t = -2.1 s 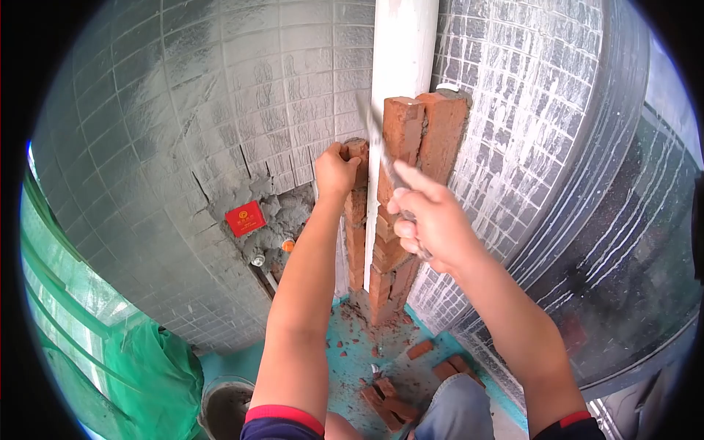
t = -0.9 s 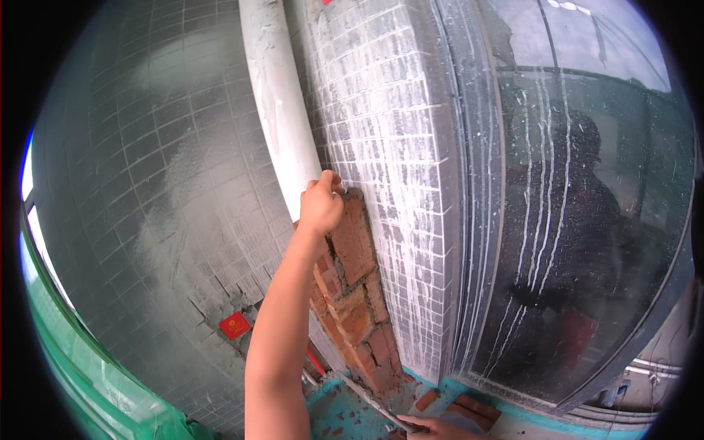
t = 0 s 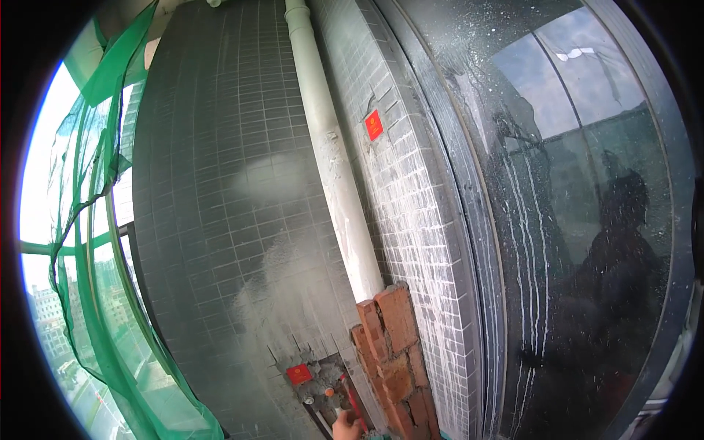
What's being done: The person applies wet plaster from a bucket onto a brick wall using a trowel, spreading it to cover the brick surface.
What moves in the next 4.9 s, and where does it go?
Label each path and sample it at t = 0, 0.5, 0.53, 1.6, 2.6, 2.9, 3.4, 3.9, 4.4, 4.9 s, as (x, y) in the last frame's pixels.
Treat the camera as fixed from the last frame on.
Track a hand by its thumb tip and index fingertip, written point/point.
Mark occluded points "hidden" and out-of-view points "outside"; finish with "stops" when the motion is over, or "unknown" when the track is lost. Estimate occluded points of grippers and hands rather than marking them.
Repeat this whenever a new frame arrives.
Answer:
metal brick cleaver: (391, 433) (377, 429) (374, 422) (355, 356) (317, 412) (349, 370) outside outside outside hidden
left hand: (358, 420)/(356, 414) outside outside outside outside outside outside outside outside outside
right hand: outside outside outside/(395, 439) (363, 359)/(364, 363) (355, 430)/(348, 429) (373, 385)/(366, 388) outside outside outside outside

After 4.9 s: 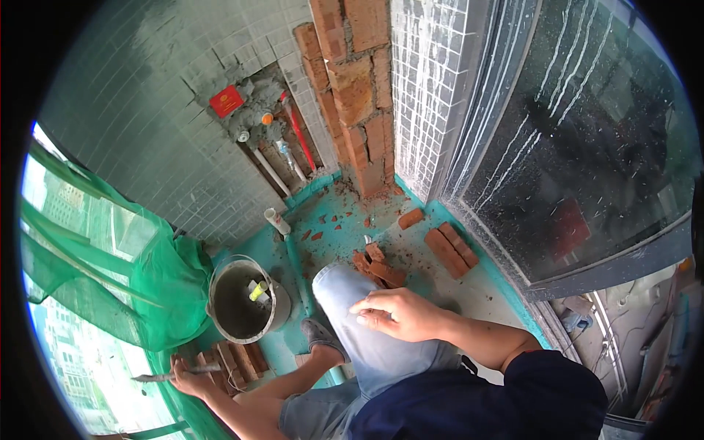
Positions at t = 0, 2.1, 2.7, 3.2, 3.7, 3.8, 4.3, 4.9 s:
trowel with yellow-green handle: (257, 291) (294, 244) (309, 212) (283, 260) (340, 181) (342, 179) (358, 202) (349, 208)
plaster bucket: (248, 300) (249, 310) (251, 316) (252, 308) stops
left hand: (175, 362)/(172, 354) (199, 313)/(200, 314) (203, 316)/(207, 314) (201, 310)/(207, 312) stops
right hand: (365, 319)/(359, 311) (315, 236)/(316, 250) (334, 208)/(329, 218) (314, 275)/(316, 264) (352, 198)/(356, 197) (354, 195)/(357, 194) (377, 216)/(379, 214) (372, 218)/(373, 216)

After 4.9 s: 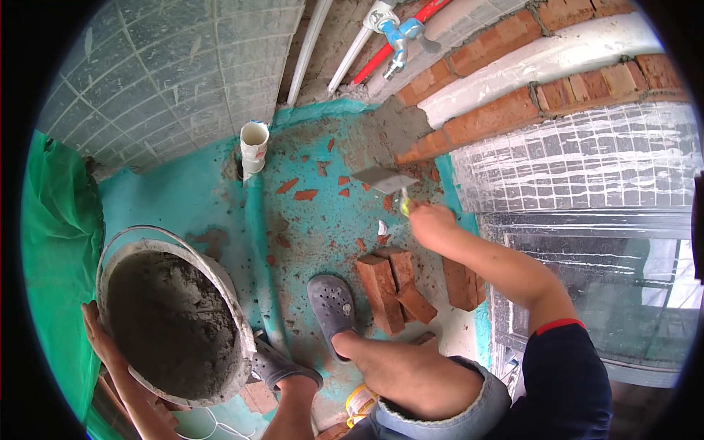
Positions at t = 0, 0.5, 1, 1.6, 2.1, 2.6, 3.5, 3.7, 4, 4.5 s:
trowel with yellow-green handle: (392, 184) (347, 164) (349, 201) (426, 201) (450, 194) (458, 183) (450, 214) (455, 220) (408, 266) (412, 264)
plaster bucket: (175, 323) (174, 321) (172, 315) (171, 311) (161, 321) (164, 317) (169, 301) (174, 290) (170, 313) (160, 273)
left hand: (81, 309)/(93, 300) (82, 308)/(93, 301) (90, 311)/(90, 299) (84, 310)/(92, 301) (81, 312)/(95, 299) (81, 311)/(96, 300) (96, 262)/(94, 257) (127, 231)/(126, 243) (113, 239)/(106, 259) (76, 260)/(93, 271)
right hand: (422, 218)/(419, 212) (377, 199)/(377, 195) (398, 223)/(388, 203) (460, 236)/(451, 216) (475, 226)/(470, 216) (481, 215)/(476, 203) (471, 255)/(469, 239) (461, 262)/(467, 244) (420, 310)/(426, 286) (423, 316)/(424, 309)

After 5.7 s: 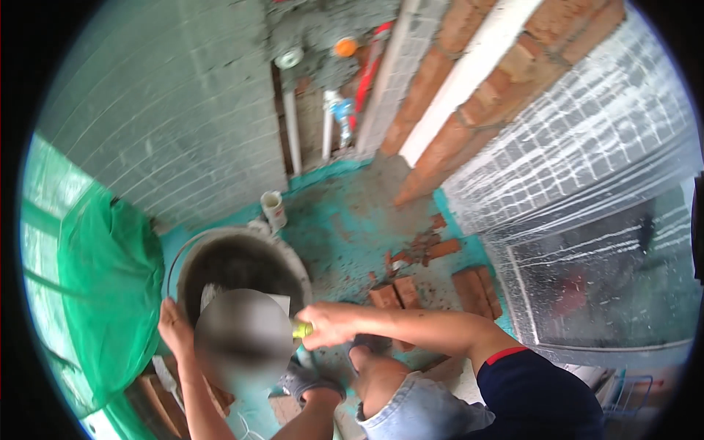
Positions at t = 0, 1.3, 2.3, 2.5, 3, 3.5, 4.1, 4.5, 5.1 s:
trowel with yellow-green handle: (269, 317) (427, 179) (331, 275) (286, 279) (269, 301) (431, 190) (311, 286) (270, 286) (345, 289)
plaster bucket: (242, 288) (262, 289) (265, 287) (273, 287) (259, 291) (265, 286) (267, 288) (270, 287) (251, 290)
left hand: (170, 295)/(181, 305) (190, 269)/(196, 287) (203, 267)/(211, 285) (208, 273)/(216, 292) (189, 280)/(197, 285) (186, 274)/(196, 286) (203, 266)/(211, 280) (209, 273)/(217, 287) (175, 276)/(185, 285)
right hand: (314, 342)/(319, 336) (452, 184)/(442, 195) (377, 298)/(378, 287) (310, 302)/(316, 298) (311, 312)/(314, 300) (440, 219)/(438, 226) (357, 296)/(367, 294) (289, 303)/(296, 296) (405, 293)/(401, 299)

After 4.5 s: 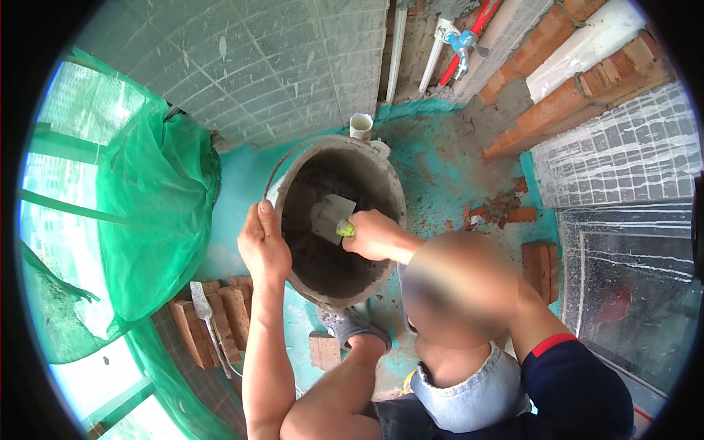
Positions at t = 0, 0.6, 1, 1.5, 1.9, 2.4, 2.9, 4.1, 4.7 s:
trowel with yellow-green handle: (333, 220) (430, 233) (450, 202) (366, 206) (342, 230) (420, 257) (500, 168) (517, 159) (481, 185)
plaster bucket: (338, 221) (311, 223) (309, 226) (332, 222) (344, 219) (325, 220) stops
left hand: (266, 199)/(273, 217) (222, 203)/(233, 213) (222, 209)/(230, 211) (264, 193)/(270, 217) (270, 188)/(274, 205) (241, 193)/(249, 208) (240, 197)/(247, 214) (235, 195)/(244, 209) (242, 193)/(250, 206)
right hand: (352, 241)/(360, 235) (494, 249)/(487, 256) (485, 220)/(487, 232) (381, 244)/(399, 238) (351, 245)/(375, 241) (472, 260)/(471, 275) (530, 181)/(520, 201) (536, 252)/(542, 238) (534, 219)/(520, 235)

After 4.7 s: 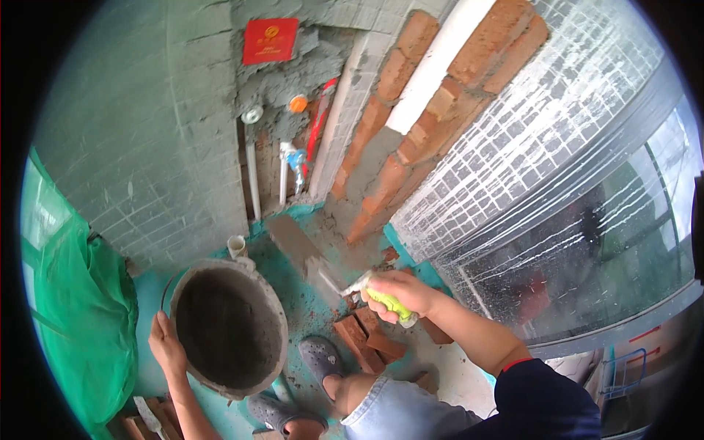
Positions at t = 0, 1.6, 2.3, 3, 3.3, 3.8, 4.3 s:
trowel with yellow-green handle: (324, 275) (397, 191) (385, 203) (394, 171) (353, 203) (249, 295) (229, 337)
right hand: (374, 284)/(370, 300) (421, 231)/(412, 240) (407, 219)/(409, 226) (402, 205)/(399, 208) (367, 270)/(381, 260) (284, 311)/(282, 304) (247, 349)/(252, 342)

